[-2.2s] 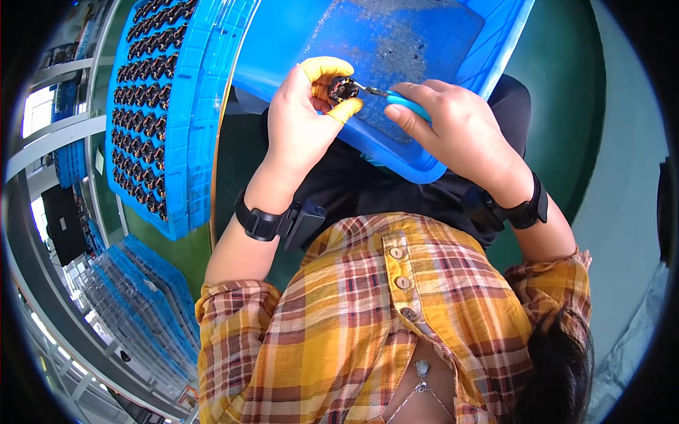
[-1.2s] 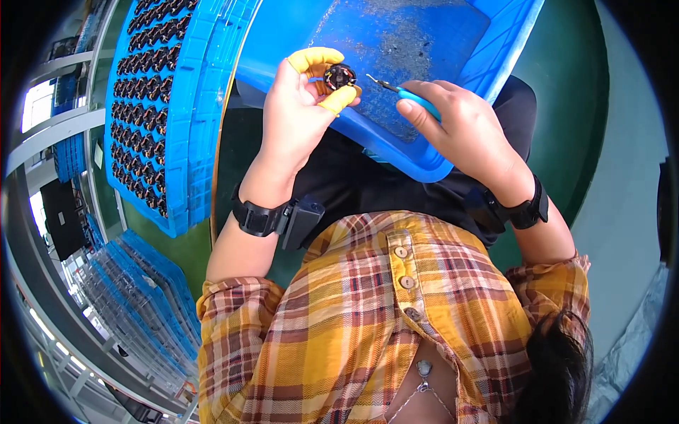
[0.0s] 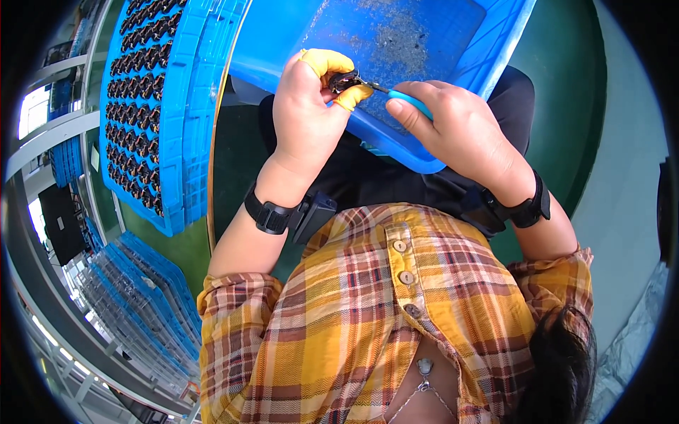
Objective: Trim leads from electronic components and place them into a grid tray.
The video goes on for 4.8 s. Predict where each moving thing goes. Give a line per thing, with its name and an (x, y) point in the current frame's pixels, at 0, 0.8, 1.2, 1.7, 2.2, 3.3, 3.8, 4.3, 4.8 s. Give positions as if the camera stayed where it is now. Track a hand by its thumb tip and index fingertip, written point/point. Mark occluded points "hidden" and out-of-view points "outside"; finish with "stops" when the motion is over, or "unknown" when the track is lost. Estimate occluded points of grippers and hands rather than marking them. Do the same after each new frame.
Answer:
blue-handled flush cutters: (397, 95) (392, 97) (393, 98) (393, 99) (394, 90) (396, 99) (391, 99) (396, 76) (420, 84)
round black coil component: (344, 83) (341, 85) (341, 86) (343, 85) (339, 81) (347, 85) (344, 86) (312, 79) (133, 54)
left hand: (367, 92)/(345, 70) (360, 91)/(342, 72) (358, 91)/(343, 70) (361, 92)/(342, 72) (363, 87)/(343, 58) (364, 90)/(347, 65) (363, 89)/(345, 66) (331, 88)/(313, 56) (145, 46)/(133, 45)
right hand: (389, 109)/(405, 100) (384, 114)/(414, 107) (385, 115)/(416, 107) (386, 114)/(418, 109) (385, 105)/(408, 99) (387, 115)/(409, 107) (382, 114)/(415, 111) (392, 84)/(399, 76) (416, 89)/(421, 77)

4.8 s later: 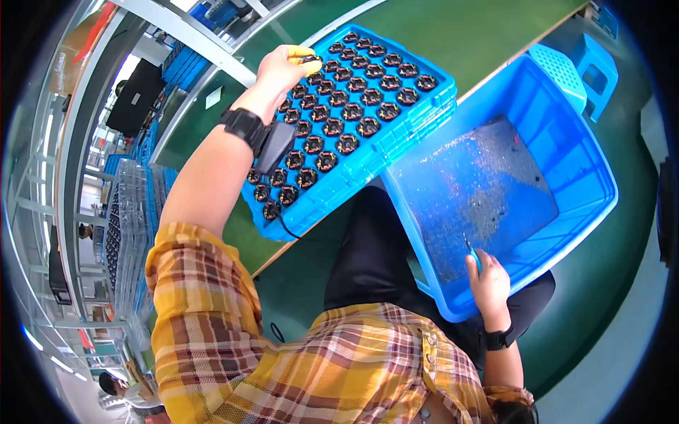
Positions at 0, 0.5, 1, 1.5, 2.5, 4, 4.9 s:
blue-handled flush cutters: (474, 255) (471, 266) (458, 282) (456, 278) (458, 290) stops
round black coil component: (310, 60) (327, 61) hidden hidden hidden hidden hidden
round black coil component: hidden hidden hidden (321, 74) (432, 267) (432, 260) (429, 250)
left hand: (322, 65)/(314, 53) (319, 66)/(316, 55) (323, 76)/(325, 65) (324, 84)/(323, 66) (431, 280)/(444, 258) (433, 269)/(446, 256) (433, 268)/(441, 235)
right hand: (469, 258)/(479, 251) (463, 270)/(472, 264) (451, 286)/(462, 279) (450, 283)/(461, 276) (447, 300)/(470, 285) (439, 297)/(461, 301) (441, 298)/(457, 291)

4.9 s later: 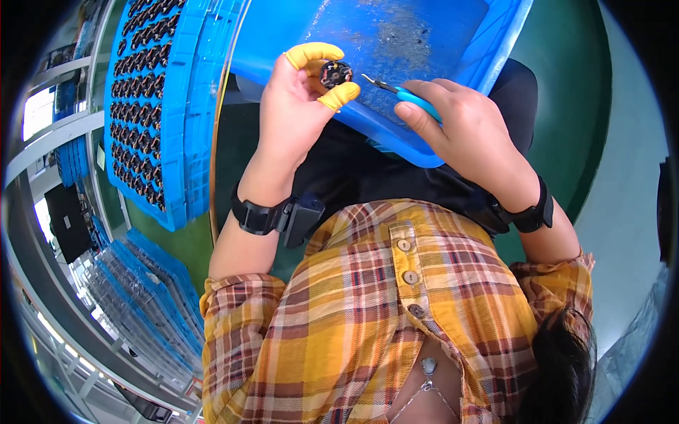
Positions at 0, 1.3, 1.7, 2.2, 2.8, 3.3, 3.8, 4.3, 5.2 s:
blue-handled flush cutters: (405, 94) (398, 102) (395, 95) (396, 99) (396, 98) (395, 98) (410, 68) (425, 66) (414, 46)
round black coil component: (336, 75) (345, 88) (342, 80) (344, 84) (347, 83) (349, 83) (211, 73) (153, 29) hidden
left hand: (359, 89)/(335, 50) (369, 98)/(356, 74) (369, 93)/(348, 64) (370, 95)/(344, 63) (363, 91)/(340, 63) (361, 88)/(341, 65) (222, 78)/(203, 54) (155, 25)/(150, 23) (183, 35)/(178, 23)
right hand: (396, 112)/(412, 95) (389, 117)/(414, 109) (387, 107)/(410, 101) (387, 112)/(407, 105) (389, 114)/(413, 106) (387, 114)/(415, 108) (402, 77)/(409, 74) (419, 72)/(426, 69) (409, 47)/(421, 67)

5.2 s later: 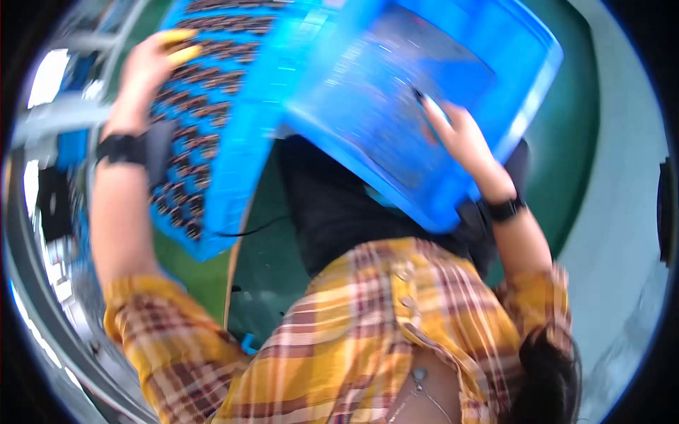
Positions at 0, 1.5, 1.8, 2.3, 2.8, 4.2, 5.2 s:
blue-handled flush cutters: (431, 106) (435, 81) (419, 71) (408, 77) (424, 81) (437, 103) (437, 165)
round black coil component: (176, 49) (437, 212) (430, 228) (434, 242) (430, 247) (426, 189) (395, 149)
left hand: (197, 46)/(195, 31) (455, 212)/(463, 179) (449, 224)/(460, 193) (453, 238)/(464, 208) (450, 243)/(461, 216) (428, 170)/(441, 179) (404, 169)/(396, 128)
right hand: (427, 107)/(434, 128) (442, 61)/(419, 75) (412, 68)/(408, 79) (402, 80)/(402, 89) (414, 81)/(409, 96) (447, 82)/(419, 95) (429, 180)/(441, 159)

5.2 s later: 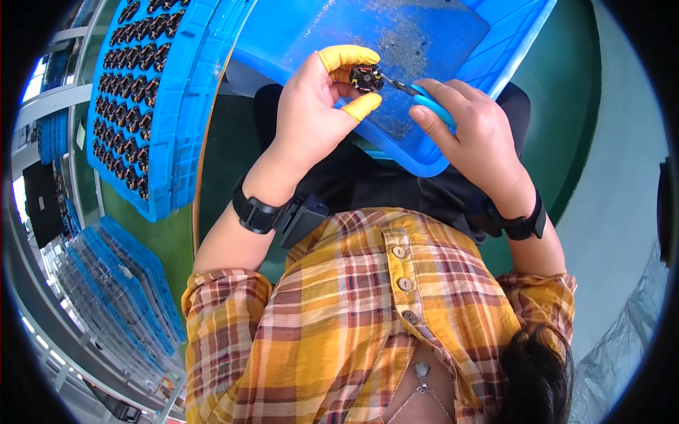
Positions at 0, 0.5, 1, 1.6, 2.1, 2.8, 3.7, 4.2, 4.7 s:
blue-handled flush cutters: (420, 96) (418, 103) (415, 106) (397, 97) (401, 71) (410, 57) (405, 95) (397, 88) (405, 80)
round black coil component: (366, 78) (364, 88) (362, 91) (357, 89) (346, 74) (357, 67) (350, 78) (347, 77) (348, 55)
left hand: (379, 103)/(365, 54) (371, 107)/(373, 74) (361, 102)/(372, 80) (356, 98)/(365, 79) (364, 86)/(352, 50) (370, 81)/(360, 44) (366, 88)/(360, 66) (365, 84)/(358, 60) (354, 68)/(349, 38)
right hand: (411, 114)/(425, 90) (410, 120)/(429, 101) (407, 120)/(429, 114) (390, 109)/(417, 110) (412, 49)/(391, 77) (418, 45)/(397, 66) (395, 107)/(420, 101) (388, 100)/(417, 100) (396, 86)/(409, 96)

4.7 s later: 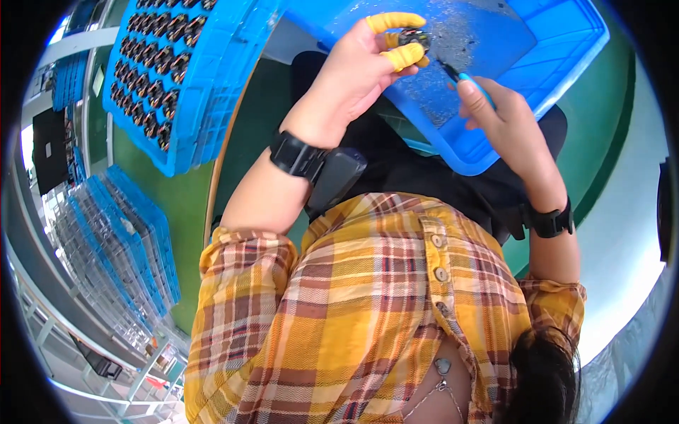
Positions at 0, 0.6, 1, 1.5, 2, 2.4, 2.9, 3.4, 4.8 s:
blue-handled flush cutters: (464, 79) (460, 88) (459, 87) (465, 83) (460, 58) (460, 48) (462, 49) (459, 47) (449, 3)
round black coil component: (414, 41) (412, 59) (412, 62) (407, 50) (389, 49) outside outside hidden hidden
left hand: (419, 55)/(417, 26) (426, 75)/(417, 40) (418, 75)/(419, 45) (419, 67)/(410, 32) (406, 65)/(397, 22) outside outside outside outside
right hand: (458, 84)/(461, 95) (452, 98)/(463, 89) (448, 99)/(467, 91) (453, 95)/(466, 88) (463, 51)/(452, 63) (467, 33)/(450, 45) (468, 39)/(453, 51) (465, 39)/(451, 50) outside/(437, 5)

